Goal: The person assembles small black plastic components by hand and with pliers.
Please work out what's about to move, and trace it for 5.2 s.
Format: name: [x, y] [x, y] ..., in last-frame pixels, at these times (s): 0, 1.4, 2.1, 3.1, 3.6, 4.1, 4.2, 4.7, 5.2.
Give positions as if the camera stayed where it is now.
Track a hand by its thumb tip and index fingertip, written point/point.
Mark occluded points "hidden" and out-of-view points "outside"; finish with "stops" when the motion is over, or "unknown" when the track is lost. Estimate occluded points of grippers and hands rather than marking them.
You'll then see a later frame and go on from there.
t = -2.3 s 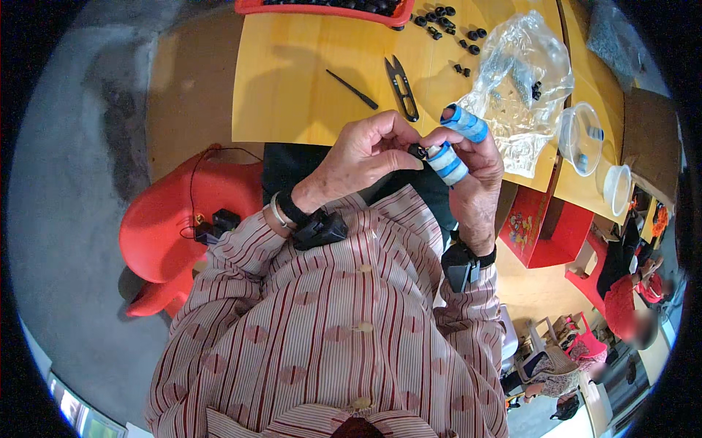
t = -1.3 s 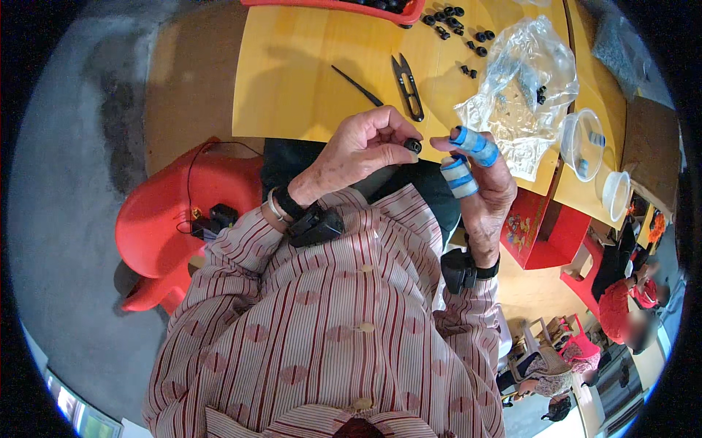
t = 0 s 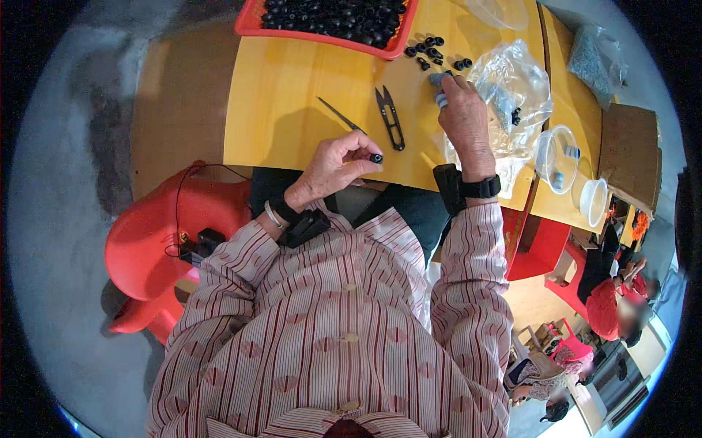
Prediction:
black round plastic cap: [376, 159] [379, 146] [392, 161] [398, 172] [397, 185] [400, 194] [399, 195] stops
small black plastic insert: hidden [393, 159] [412, 168] [410, 173] [410, 189] [411, 197] [410, 199] [403, 207] [404, 198]
left hand: [377, 169]/[375, 158] [385, 158]/[376, 142] [394, 174]/[388, 158] [392, 176]/[395, 164] [394, 189]/[396, 176] [394, 202]/[398, 187] [394, 202]/[395, 188] [389, 208]/[392, 197] [391, 203]/[393, 191]
right hand: [446, 96]/[443, 84] [400, 166]/[407, 134] [417, 171]/[424, 140] [413, 178]/[424, 149] [408, 195]/[422, 170] [412, 200]/[422, 175] [408, 203]/[419, 179] [401, 209]/[405, 183] [401, 200]/[412, 163]

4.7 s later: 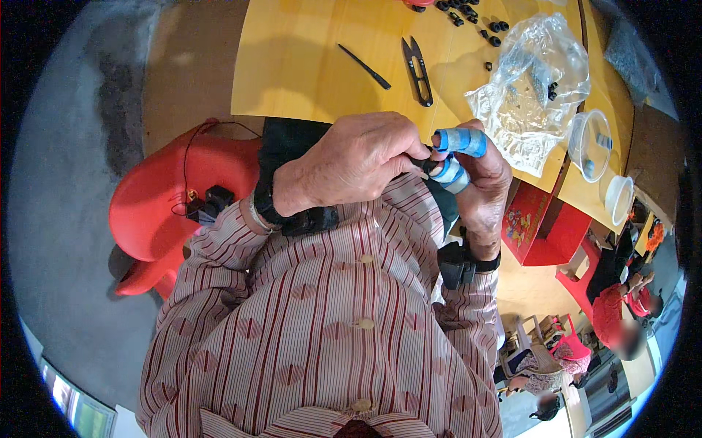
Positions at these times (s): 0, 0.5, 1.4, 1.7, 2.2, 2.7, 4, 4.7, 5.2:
black round plastic cap: [420, 163] [421, 157] [419, 157] [416, 155] [413, 156] [414, 159] [411, 177] stops
left hand: [413, 168]/[417, 155] [415, 162]/[419, 148] [409, 159]/[414, 146] [406, 159]/[410, 147] [408, 163]/[410, 147] [402, 163]/[404, 149] [394, 177]/[403, 169] [395, 187]/[408, 178] [397, 182]/[406, 174]
right hand: [427, 171]/[434, 140] [426, 161]/[443, 118] [428, 165]/[447, 127] [428, 161]/[445, 129] [424, 166]/[442, 140] [421, 165]/[430, 147] [413, 179]/[419, 132] [404, 188]/[426, 123] [407, 191]/[419, 129]

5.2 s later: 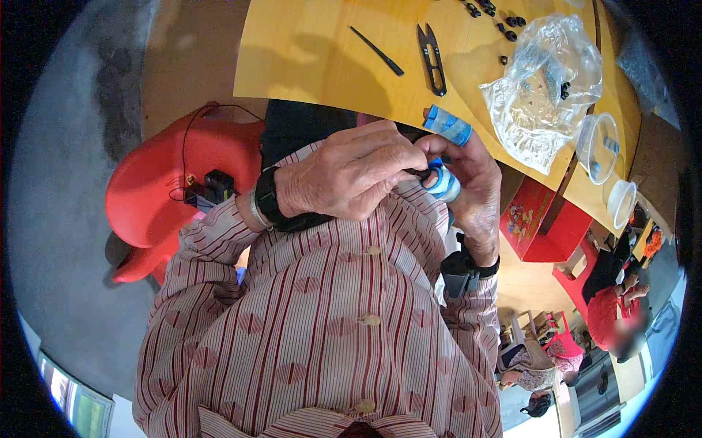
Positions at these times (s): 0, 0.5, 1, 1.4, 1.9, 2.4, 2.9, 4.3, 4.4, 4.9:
black round plastic cap: [422, 173] hidden hidden hidden hidden [410, 169] [402, 178] [392, 174] stops
left hand: [408, 173]/[418, 165] [408, 174]/[419, 167] [399, 187]/[416, 174] [400, 172]/[411, 164] [393, 173]/[405, 171] [381, 165]/[405, 134] [390, 231]/[420, 153] [389, 173]/[396, 143] [388, 170]/[397, 143] [390, 166]/[396, 144]
right hand: [417, 183]/[431, 118] [426, 192]/[415, 133] [412, 205]/[413, 145] [404, 200]/[405, 152] [391, 201]/[395, 162] [385, 191]/[407, 152] [387, 207]/[412, 174] [393, 188]/[394, 152] [393, 188]/[395, 154] [394, 189]/[399, 157]

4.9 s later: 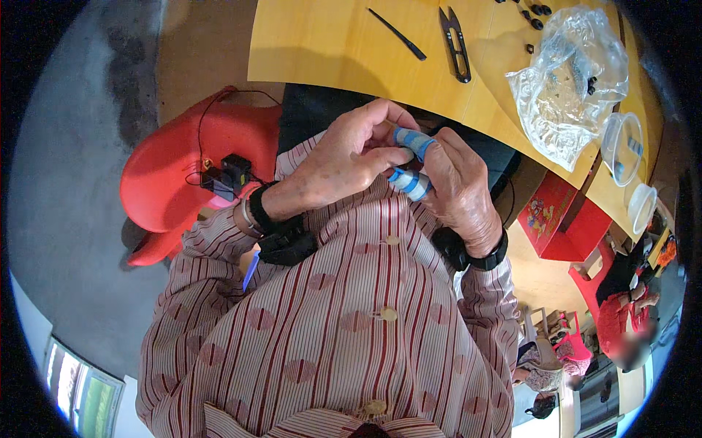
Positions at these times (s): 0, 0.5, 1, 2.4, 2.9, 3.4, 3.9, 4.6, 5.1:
black round plastic cap: [411, 163] [414, 166] hidden [413, 178] [417, 187] [419, 181] [422, 175] [424, 175] [434, 167]
left hand: [407, 156]/[414, 132] [404, 163]/[410, 142] [404, 156]/[408, 137] [412, 209]/[440, 150] [409, 223]/[443, 158] [404, 231]/[439, 163] [405, 229]/[439, 136] [413, 184]/[425, 134] [409, 164]/[422, 129]
right hand: [410, 180]/[417, 147] [394, 183]/[405, 141] [396, 175]/[412, 144] [394, 195]/[415, 159] [390, 209]/[419, 164] [392, 207]/[417, 165] [396, 191]/[422, 151] [409, 180]/[425, 156] [412, 181]/[431, 149]

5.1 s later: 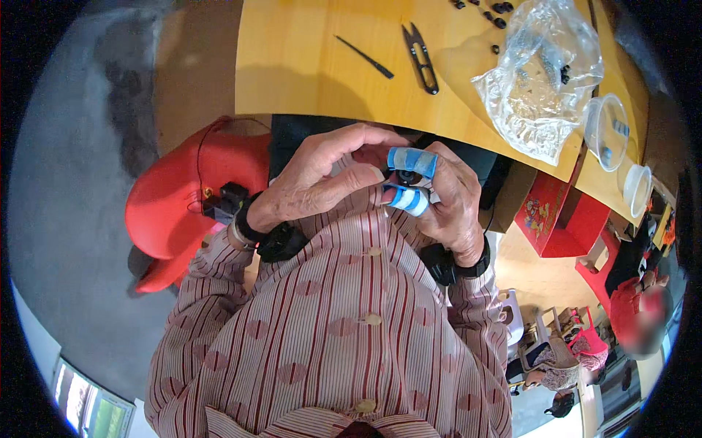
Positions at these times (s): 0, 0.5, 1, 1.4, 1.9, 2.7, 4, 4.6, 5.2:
black round plastic cap: [499, 22] [499, 22] [499, 22] [499, 22] [499, 22] [499, 22] [499, 22] [491, 30] [477, 43]
left hand: [383, 177]/[396, 143] [385, 149]/[393, 130] [399, 126]/[408, 112] [453, 171]/[472, 140] [456, 165]/[444, 168] [442, 152]/[434, 158] [453, 17]/[464, 6] [481, 22]/[493, 19] [464, 29]/[478, 35]
right hand: [391, 192]/[404, 160] [501, 197]/[509, 181] [499, 197]/[508, 182] [468, 163]/[504, 131] [441, 170]/[460, 129] [432, 165]/[420, 134] [464, 152]/[462, 132] [459, 157]/[455, 138] [469, 146]/[469, 126]

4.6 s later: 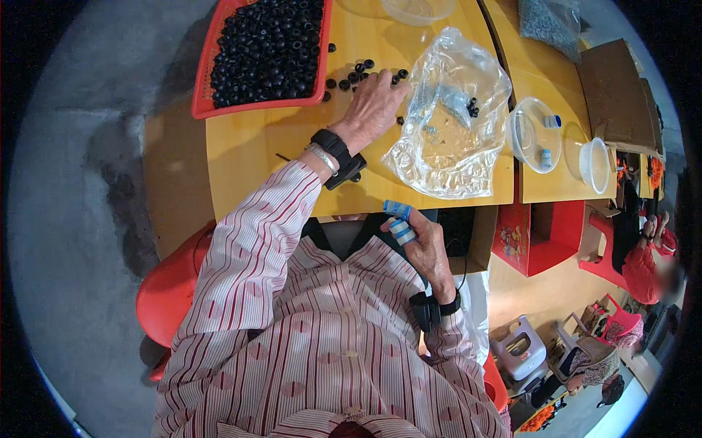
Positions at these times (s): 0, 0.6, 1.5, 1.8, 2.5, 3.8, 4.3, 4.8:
black round plastic cap: [384, 114] [364, 137] [327, 198] [323, 209] [302, 218] [307, 230] stops
small black plastic insert: [400, 120] [400, 120] [400, 120] hidden hidden [360, 163] [354, 153] [347, 142]
left hand: [390, 99]/[399, 91] [353, 130]/[369, 127] [317, 191]/[330, 189] [313, 204]/[324, 200] [294, 217]/[307, 206] [302, 233]/[311, 219] stops
right hand: [394, 223]/[389, 209] [399, 212]/[397, 195] [435, 155]/[423, 130] [406, 119]/[396, 101] [399, 123]/[388, 105] [367, 160]/[362, 142] [366, 130]/[356, 115] [455, 141]/[446, 120]

